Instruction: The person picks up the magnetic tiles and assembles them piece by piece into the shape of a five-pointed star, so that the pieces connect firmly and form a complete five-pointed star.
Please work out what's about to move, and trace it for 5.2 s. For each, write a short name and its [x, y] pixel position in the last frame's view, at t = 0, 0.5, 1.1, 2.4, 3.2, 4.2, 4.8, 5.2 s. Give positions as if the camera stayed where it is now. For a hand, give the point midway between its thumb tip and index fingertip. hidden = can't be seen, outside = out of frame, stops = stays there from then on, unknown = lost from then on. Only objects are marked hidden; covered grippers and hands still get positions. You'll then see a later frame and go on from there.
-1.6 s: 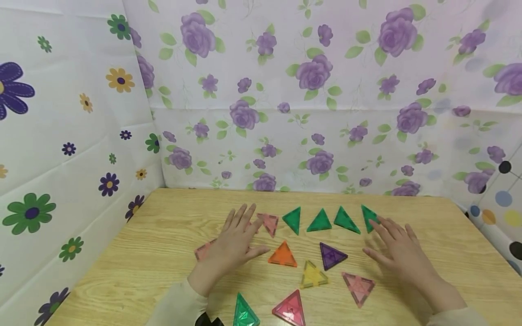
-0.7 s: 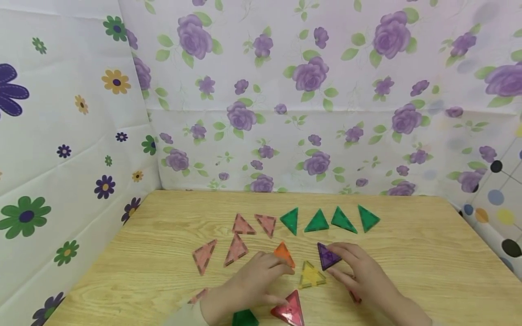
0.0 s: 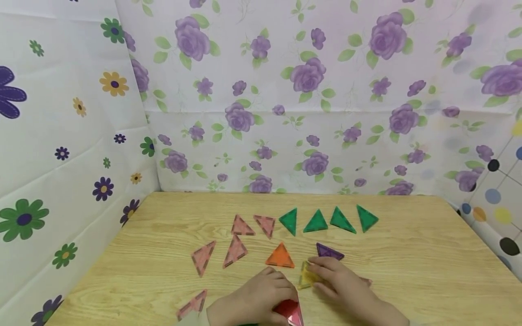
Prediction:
red triangle tile: [290, 311] [291, 309] [293, 305] [298, 307] [300, 309] [299, 300] [302, 296] [302, 293]
yellow triangle tile: [308, 276] [310, 278] [312, 288] [313, 295] [314, 295] [317, 299] [318, 303] [318, 307]
pink equilateral triangle tile: [365, 283] [365, 283] [365, 283] hidden [351, 287] [348, 288] [344, 288] [338, 290]
left hand: [291, 308] [291, 305] [293, 300] [302, 302] [303, 305] [304, 306] [305, 311] [304, 312]
right hand: [304, 273] [304, 281] [308, 294] [317, 285] [340, 287] [336, 287] [333, 285] [326, 287]

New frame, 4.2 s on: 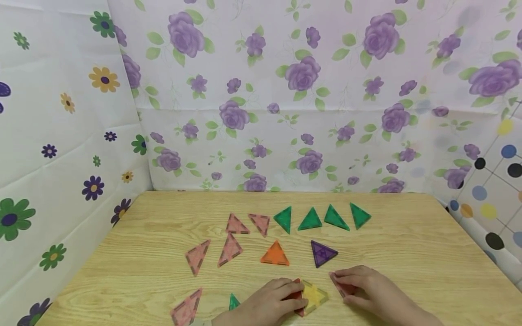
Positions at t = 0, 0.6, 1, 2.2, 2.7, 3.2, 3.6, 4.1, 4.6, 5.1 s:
red triangle tile: [294, 297] [297, 293] [297, 290] [297, 292] [297, 292] [297, 292] [297, 291] [296, 286] stops
pink equilateral triangle tile: [343, 284] [339, 285] [333, 287] [328, 293] [329, 292] [329, 292] [329, 292] [327, 287] stops
purple triangle tile: [321, 253] [321, 253] [321, 253] [321, 253] [321, 253] [321, 253] [322, 253] [323, 256] [321, 265] [322, 266]
right hand: [330, 283] [328, 282] [321, 284] [319, 282] [323, 257] [319, 251] [318, 254] [318, 258] [318, 266] [316, 269]

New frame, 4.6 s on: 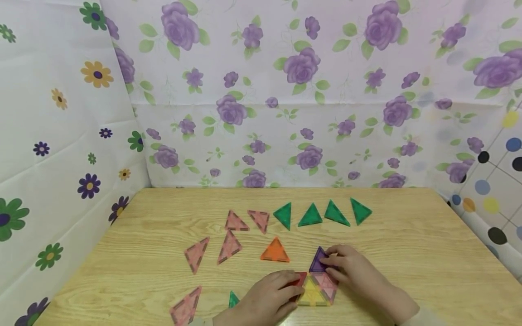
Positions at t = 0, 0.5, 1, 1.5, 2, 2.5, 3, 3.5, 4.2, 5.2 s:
orange triangle tile: [276, 253] [276, 253] [276, 253] [276, 253] [279, 254] [285, 259] [289, 263] stops
left hand: [298, 294] [298, 293] [285, 272] [277, 262] [277, 262] [281, 265] [284, 268] [285, 269] [285, 269] [275, 230]
right hand: [319, 263] [316, 266] [313, 272] [313, 271] [313, 270] [313, 270] [313, 270] [313, 271] [313, 271] [313, 239]

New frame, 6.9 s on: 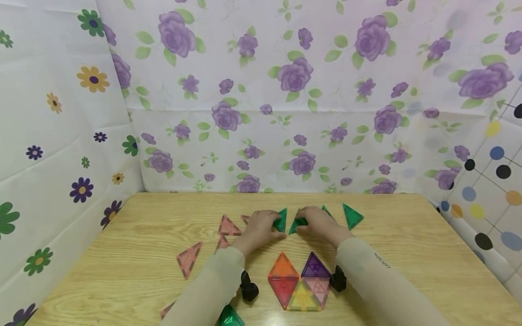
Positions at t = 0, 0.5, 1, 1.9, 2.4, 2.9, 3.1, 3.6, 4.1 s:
green right triangle tile: [297, 224] [292, 224] [291, 230] [292, 232] [285, 224] stops
green right triangle tile: [325, 210] [325, 210] [325, 210] [325, 210] [325, 210] [325, 210] [325, 219] [327, 218] [322, 223]
left hand: [281, 224] [282, 227] [283, 231] [287, 220] [305, 216] [318, 220] [320, 221] [325, 225] [320, 230]
right hand: [291, 222] [286, 225] [284, 230] [297, 222] [321, 216] [339, 214] [341, 215] [341, 216] [339, 221]

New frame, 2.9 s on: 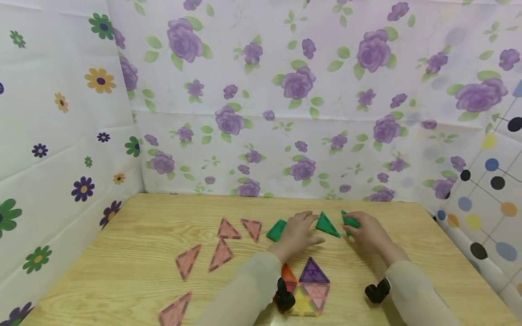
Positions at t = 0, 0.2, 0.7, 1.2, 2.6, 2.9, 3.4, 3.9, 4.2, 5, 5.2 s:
green right triangle tile: [325, 225] [327, 224] [328, 223] [323, 227] [317, 238] stops
green right triangle tile: [350, 223] [350, 222] [350, 223] [348, 224] [337, 240] [334, 242] [329, 246] stops
left hand: [318, 225] [319, 226] [323, 230] [319, 235] [315, 245] [314, 248] [311, 251] [312, 249] [308, 245] [274, 244] [265, 251]
right hand: [337, 220] [339, 221] [339, 222] [338, 226] [328, 244] [325, 247] [320, 249] [320, 249] [320, 245] [308, 242] [302, 248]

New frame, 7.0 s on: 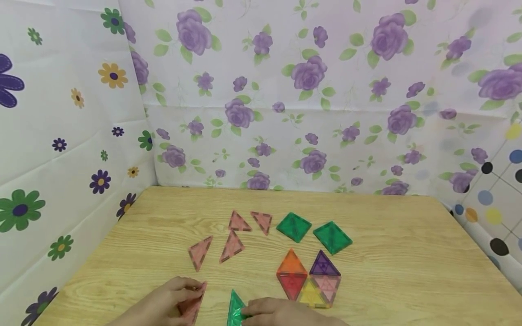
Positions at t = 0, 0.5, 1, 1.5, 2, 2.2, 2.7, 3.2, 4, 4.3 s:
pink right triangle tile: [191, 307] [202, 307] [216, 305] [232, 305] [243, 304] [246, 304] stops
glossy green right triangle tile: [237, 311] [238, 310] [249, 305] [258, 303] [262, 302] stops
left hand: [200, 298] [209, 294] [223, 300] [239, 301] [249, 300] [251, 299] [255, 301] [252, 287] [250, 231] [250, 222]
right hand: outside outside [256, 321] [265, 317] [268, 315] [267, 310] [268, 308] [268, 302] [273, 249] [273, 231]

